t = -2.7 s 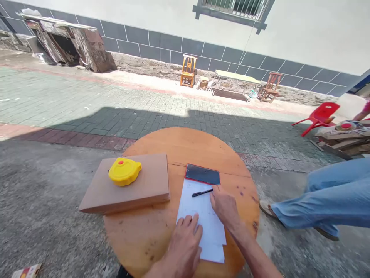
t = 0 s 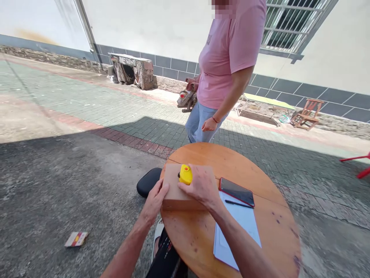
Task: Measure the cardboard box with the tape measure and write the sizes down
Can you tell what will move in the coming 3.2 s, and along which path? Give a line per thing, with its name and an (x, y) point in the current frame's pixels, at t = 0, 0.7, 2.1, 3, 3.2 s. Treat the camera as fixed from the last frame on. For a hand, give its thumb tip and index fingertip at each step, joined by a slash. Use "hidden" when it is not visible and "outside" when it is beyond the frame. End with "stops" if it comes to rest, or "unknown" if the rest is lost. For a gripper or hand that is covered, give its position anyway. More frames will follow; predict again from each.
brown cardboard box: (186, 188) (194, 199) (197, 203) stops
yellow tape measure: (186, 175) (237, 219) outside (256, 188) (254, 189)
left hand: (168, 182)/(169, 176) (167, 212)/(163, 197) (170, 245)/(161, 255) (177, 172)/(167, 178) (178, 173)/(168, 179)
right hand: (182, 182)/(187, 167) (245, 217)/(238, 209) outside (256, 184)/(250, 188) (255, 184)/(250, 187)

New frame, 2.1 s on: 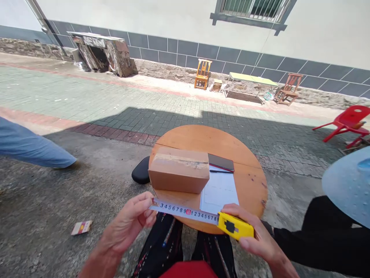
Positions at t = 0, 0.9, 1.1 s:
yellow tape measure: (235, 226) (230, 153) (229, 155)
left hand: (154, 198)/(150, 207) (160, 149)/(153, 155) (162, 149)/(153, 156)
right hand: (240, 239)/(224, 212) (228, 148)/(225, 153) (228, 148)/(225, 153)

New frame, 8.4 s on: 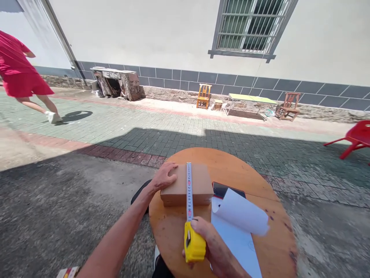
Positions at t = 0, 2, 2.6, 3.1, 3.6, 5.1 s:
black pen: (231, 207) (231, 207) (231, 207) (239, 220) (236, 240) (238, 241)
smartphone in red case: (228, 192) (228, 192) (228, 193) (228, 195) (236, 204) (239, 206)
yellow tape measure: (194, 242) (186, 174) stops
left hand: (174, 176)/(179, 167) (206, 267)/(211, 260) (229, 228)/(231, 216) (230, 229)/(233, 221) (222, 234)/(228, 236) (235, 219)/(226, 201)
right hand: (193, 218)/(189, 226) (208, 174)/(206, 168) (229, 199)/(226, 190) (232, 203)/(224, 190) (241, 213)/(227, 206) (252, 213)/(245, 208)

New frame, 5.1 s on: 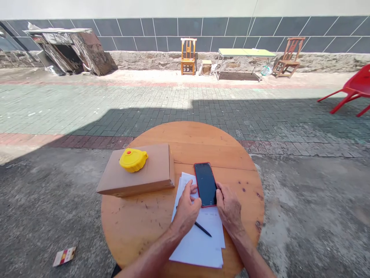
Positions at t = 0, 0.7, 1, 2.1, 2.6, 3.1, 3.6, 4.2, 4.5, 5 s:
black pen: (198, 225) (198, 225) (198, 225) (198, 225) (198, 225) (198, 225) (198, 225) (183, 217) (184, 213) (185, 214)
smartphone in red case: (206, 184) (206, 184) (206, 183) (206, 183) (207, 185) (217, 189) (216, 195) (215, 195) (213, 192) (211, 176)
left hand: (199, 199)/(193, 180) (197, 201)/(190, 181) (198, 200)/(190, 181) (198, 201)/(191, 181) (196, 200)/(188, 181) (197, 202)/(189, 182) (197, 203)/(191, 183) (189, 215)/(196, 199) (189, 225)/(200, 215) (188, 227)/(199, 217)
right hand: (220, 190)/(214, 184) (222, 190)/(217, 183) (223, 190)/(219, 182) (225, 183)/(217, 173) (213, 174)/(196, 173) (227, 206)/(229, 185) (218, 208)/(227, 190) (217, 215)/(226, 197) (218, 209)/(226, 190) (223, 190)/(222, 169)

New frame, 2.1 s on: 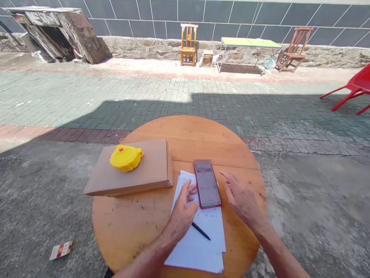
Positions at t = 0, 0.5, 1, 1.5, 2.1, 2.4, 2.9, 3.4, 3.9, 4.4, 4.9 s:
black pen: (197, 227) (197, 227) (197, 227) (197, 227) (182, 220) (183, 215) (184, 216) (188, 213) (188, 212) (193, 205) (198, 206)
smartphone in red case: (207, 184) (207, 186) (218, 189) (217, 196) (216, 197) (214, 194) (212, 176) (210, 170) stops
left hand: (198, 204)/(191, 181) (196, 202)/(188, 181) (197, 205)/(189, 182) (197, 205)/(190, 183) (188, 219)/(196, 202) (188, 229)/(200, 218) (187, 231)/(198, 220) (191, 230)/(203, 219) (192, 222)/(201, 220) (201, 213)/(208, 216) (198, 209)/(209, 207)
right hand: (227, 184)/(219, 172) (214, 173)/(196, 173) (229, 207)/(230, 186) (219, 211)/(229, 191) (218, 217)/(228, 199) (219, 211)/(228, 191) (224, 191)/(224, 168) (224, 185)/(222, 161) (224, 183)/(218, 165) (214, 217)/(211, 209) (213, 209)/(208, 210)

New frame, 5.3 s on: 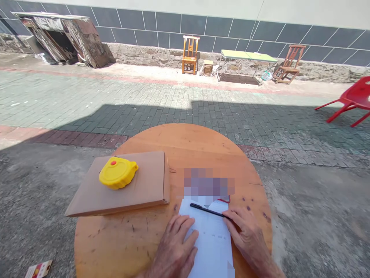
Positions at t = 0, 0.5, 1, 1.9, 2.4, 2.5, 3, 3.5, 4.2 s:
black pen: (209, 211) (221, 206) (221, 201) (211, 192) (206, 188) (206, 188) (206, 188) (203, 191) (213, 196)
brown cardboard box: (123, 185) (123, 185) (123, 185) (119, 189) (128, 185) (129, 183) (117, 192) (124, 186) (124, 186)
yellow tape measure: (118, 172) (118, 172) (118, 172) (120, 169) (164, 164) (163, 162) (121, 172) (126, 173) (126, 173)
left hand: (191, 243)/(199, 235) (190, 246)/(196, 238) (135, 273)/(147, 268) (62, 203)/(85, 184) (75, 188)/(95, 172) (78, 187)/(98, 172) (76, 188)/(89, 175) (186, 273)/(198, 266) (195, 246)/(206, 240)
right hand: (228, 217)/(223, 214) (224, 207)/(220, 204) (215, 217)/(213, 211) (105, 188)/(111, 158) (146, 167)/(160, 156) (142, 170)/(159, 155) (106, 192)/(126, 165) (209, 199)/(207, 203) (220, 205)/(216, 206)

